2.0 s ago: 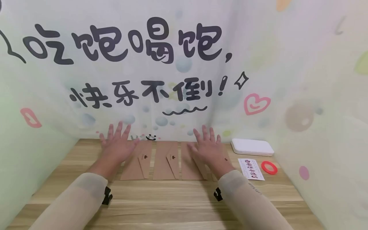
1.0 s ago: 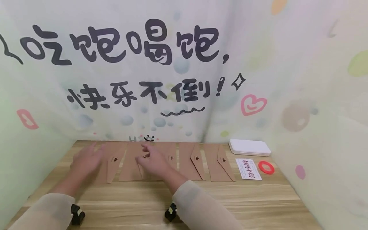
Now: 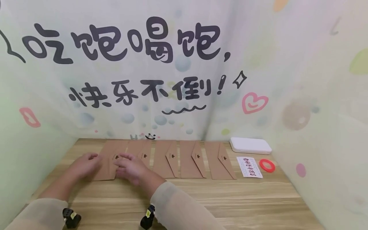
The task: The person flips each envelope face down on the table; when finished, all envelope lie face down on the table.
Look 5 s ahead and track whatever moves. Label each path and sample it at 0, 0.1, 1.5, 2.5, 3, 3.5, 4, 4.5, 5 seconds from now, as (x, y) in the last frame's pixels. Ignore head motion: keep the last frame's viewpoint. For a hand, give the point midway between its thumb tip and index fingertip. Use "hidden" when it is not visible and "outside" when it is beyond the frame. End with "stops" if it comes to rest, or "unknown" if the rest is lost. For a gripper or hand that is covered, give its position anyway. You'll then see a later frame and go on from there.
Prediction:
brown paper envelope: (109, 160) (110, 158) (111, 152) (110, 159) stops
left hand: (99, 153) (101, 154) (104, 147) (96, 157) (104, 151) (127, 145) (129, 149) (134, 151) (141, 150)
right hand: (116, 157) (118, 157) (109, 162) (116, 161) (126, 155) (145, 149) (150, 153) (152, 152) (146, 153)

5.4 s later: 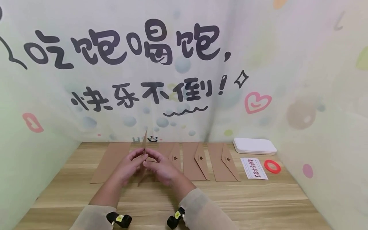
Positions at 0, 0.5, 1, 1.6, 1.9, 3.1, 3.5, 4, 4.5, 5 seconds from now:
left hand: (146, 151) (140, 148) (131, 151) (134, 154) (134, 151) (163, 148) (165, 151) (162, 150) (168, 151) (174, 150)
right hand: (143, 155) (146, 153) (154, 152) (155, 152) (157, 148) (184, 151) (183, 154) (183, 154) (181, 153) (175, 156)

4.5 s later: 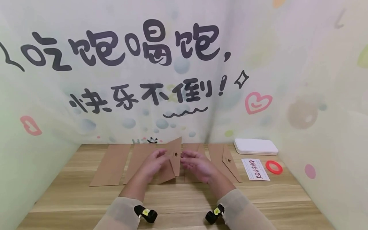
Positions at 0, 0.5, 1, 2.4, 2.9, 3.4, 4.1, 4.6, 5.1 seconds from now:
brown paper envelope: (194, 150) (194, 150) (194, 150) (194, 150) (194, 150) (194, 150) (194, 150) (194, 150) (198, 166)
left hand: (168, 153) (174, 152) (172, 149) (160, 155) (161, 154) (162, 151) (185, 152) (189, 154) (191, 156)
right hand: (181, 155) (175, 158) (172, 160) (182, 158) (181, 158) (184, 155) (206, 152) (211, 154) (211, 156)

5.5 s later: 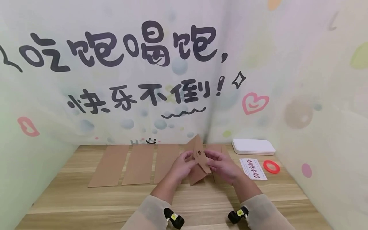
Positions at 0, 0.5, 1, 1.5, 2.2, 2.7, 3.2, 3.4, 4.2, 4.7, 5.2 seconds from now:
brown paper envelope: (220, 152) (220, 152) (220, 152) (220, 152) (220, 152) (220, 152) (220, 152) (220, 152) (236, 163) (237, 156) hidden
left hand: (195, 155) (199, 154) (196, 151) (186, 153) (191, 158) (206, 162) (221, 161) (220, 160) (227, 161) (235, 160) unknown
right hand: (205, 156) (199, 157) (198, 160) (207, 157) (211, 154) (224, 152) (239, 152) (240, 153) (237, 154) (229, 155) unknown

